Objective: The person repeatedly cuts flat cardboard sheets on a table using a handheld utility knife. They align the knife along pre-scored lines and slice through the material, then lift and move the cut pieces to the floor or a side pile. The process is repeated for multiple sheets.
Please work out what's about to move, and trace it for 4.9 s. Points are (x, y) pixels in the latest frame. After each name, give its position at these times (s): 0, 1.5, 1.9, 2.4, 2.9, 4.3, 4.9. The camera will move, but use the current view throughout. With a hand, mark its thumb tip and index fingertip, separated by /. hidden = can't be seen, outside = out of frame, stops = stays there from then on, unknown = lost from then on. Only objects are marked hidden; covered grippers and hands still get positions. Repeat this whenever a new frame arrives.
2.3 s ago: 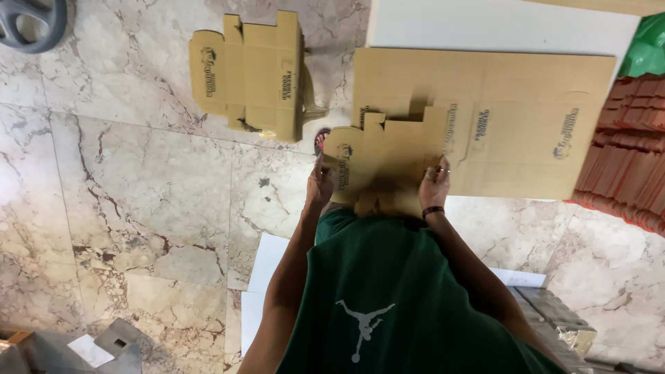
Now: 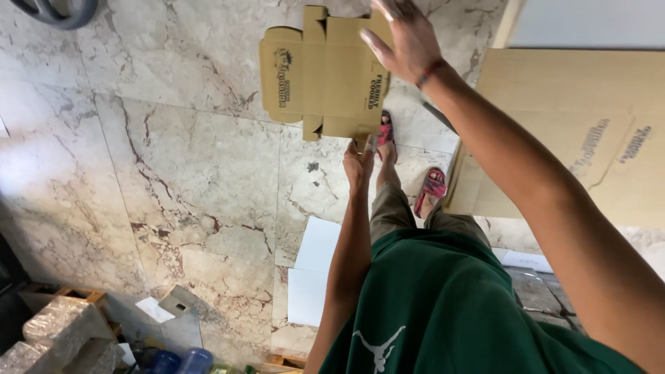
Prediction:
large printed cardboard sheet: (587, 130) (529, 127) (559, 131) (527, 126) (543, 129) (530, 139) (544, 156)
left hand: (373, 138)/(364, 140) (432, 188)/(417, 172) (453, 197)/(442, 181) outside outside outside (626, 92)/(645, 54)

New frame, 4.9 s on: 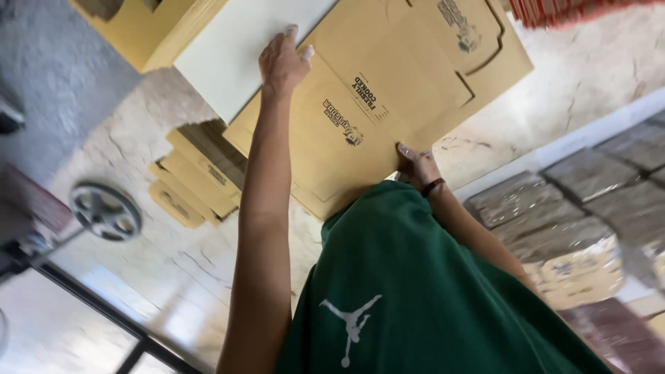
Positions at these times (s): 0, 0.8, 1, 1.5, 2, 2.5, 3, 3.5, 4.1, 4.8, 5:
large printed cardboard sheet: (374, 96) (374, 91) (376, 92) (382, 94) (385, 90) (385, 95) (389, 95) (383, 97) (365, 104) (347, 129) (345, 133)
left hand: (311, 47)/(292, 20) (377, 99)/(427, 67) (393, 109)/(442, 90) (393, 99)/(443, 68) (443, 93)/(442, 51) (439, 86)/(452, 22) (422, 77)/(451, 22) (412, 64)/(434, 33) (265, 119)/(250, 102) (329, 184)/(358, 159) (326, 181)/(359, 160)
right hand: (398, 144)/(397, 149) (411, 143)/(402, 158) (413, 137)/(410, 155) (438, 123)/(428, 143) (452, 108)/(435, 118) (457, 96)/(445, 108) (456, 85)/(457, 119) (474, 102)/(458, 114) (367, 178)/(374, 175) (356, 209)/(355, 211) (354, 214)/(357, 221)

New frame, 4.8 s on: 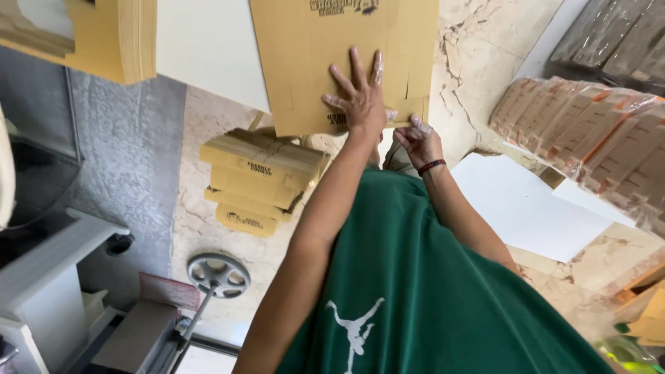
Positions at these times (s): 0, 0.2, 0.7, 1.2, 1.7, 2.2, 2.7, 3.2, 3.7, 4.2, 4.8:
large printed cardboard sheet: (348, 26) (347, 30) (349, 28) (348, 10) outside outside outside outside outside (372, 26) (334, 7)
left hand: (364, 103)/(378, 49) (360, 101)/(380, 49) (385, 92)/(370, 28) (387, 47)/outside (360, 38)/outside (383, 44)/outside (384, 57)/(388, 2) (346, 51)/(359, 13) (327, 123)/(300, 116) (475, 119)/(471, 108) outside
right hand: (413, 116)/(412, 119) (413, 120)/(421, 125) (421, 78)/(416, 93) (427, 39)/(406, 62) (417, 33)/(405, 55) (424, 31)/(404, 63) (417, 1)/(414, 33) (430, 19)/(432, 40) (437, 103)/(443, 102) outside outside

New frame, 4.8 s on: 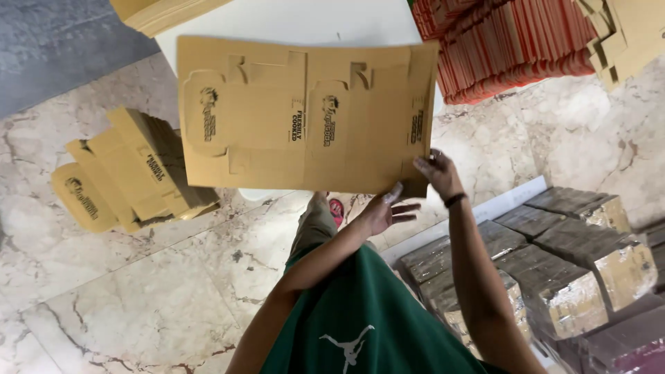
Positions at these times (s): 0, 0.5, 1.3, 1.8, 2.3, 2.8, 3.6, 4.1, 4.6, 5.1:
large printed cardboard sheet: (306, 116) (298, 104) (305, 99) (323, 96) (326, 108) (333, 112) (340, 105) (337, 113) (332, 100) (316, 96)
left hand: (404, 192)/(407, 185) (404, 137)/(408, 113) (403, 114)/(410, 71) (389, 101)/(413, 71) (367, 118)/(405, 100) (362, 112)/(395, 102) (352, 108)/(391, 100) (318, 100)/(332, 76) (427, 149)/(427, 108) (452, 122)/(428, 122)
right hand: (413, 160)/(419, 151) (427, 128)/(431, 122) (428, 109)/(419, 130) (432, 106)/(432, 124) (392, 134)/(387, 136) (393, 125)/(393, 133) (396, 122)/(399, 126) (389, 145)/(379, 150) (453, 107)/(457, 107) (432, 95)/(436, 96)

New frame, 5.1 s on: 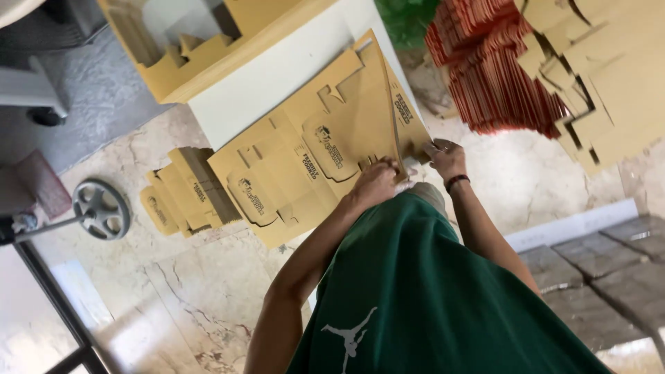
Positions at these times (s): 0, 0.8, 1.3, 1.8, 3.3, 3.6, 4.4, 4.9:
large printed cardboard sheet: (306, 145) (294, 153) (309, 150) (223, 174) (223, 174) (223, 174) (295, 150) (301, 146)
die-cut cardboard box blank: (366, 123) (374, 120) (466, 154) (209, 200) (169, 204) (185, 194) stops
left hand: (419, 183)/(401, 178) (384, 197)/(369, 200) (432, 182)/(412, 129) (237, 250)/(209, 211) (191, 230)/(201, 226) (224, 221)/(222, 217) (258, 224)/(246, 219) (311, 177)/(279, 149)
right hand: (421, 141)/(432, 138) (416, 124)/(420, 126) (495, 208)/(530, 206) (257, 233)/(255, 218) (170, 176)/(165, 155) (177, 177)/(185, 162) (359, 176)/(360, 172) (357, 190)/(347, 184)

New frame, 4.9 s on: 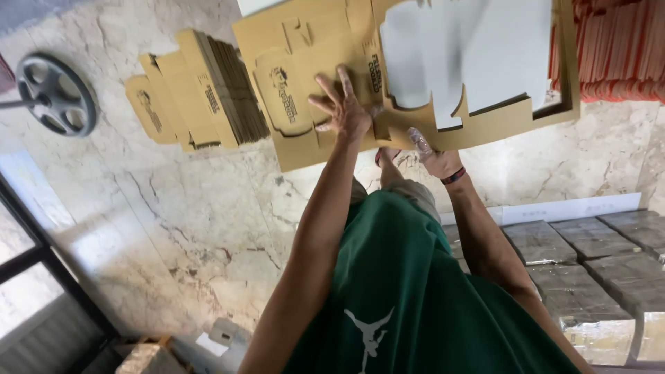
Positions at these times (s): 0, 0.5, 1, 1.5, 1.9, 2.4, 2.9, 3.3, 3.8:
large printed cardboard sheet: (384, 68) (395, 90) (387, 94) (395, 100) (397, 100) (378, 98) (375, 94) (385, 95) (398, 60)
left hand: (364, 113)/(336, 67) (397, 131)/(371, 77) (396, 124)/(375, 76) (360, 128)/(392, 92) (365, 128)/(393, 100) (344, 133)/(382, 110) (331, 123)/(381, 110) (338, 127)/(380, 109) (308, 142)/(272, 122)
right hand: (417, 141)/(411, 131) (403, 144)/(400, 143) (398, 143)/(393, 147) (399, 156)/(395, 148) (405, 144)/(395, 151) (357, 154)/(360, 166) (354, 148)/(363, 169) (357, 157)/(361, 151) (437, 151)/(440, 153)

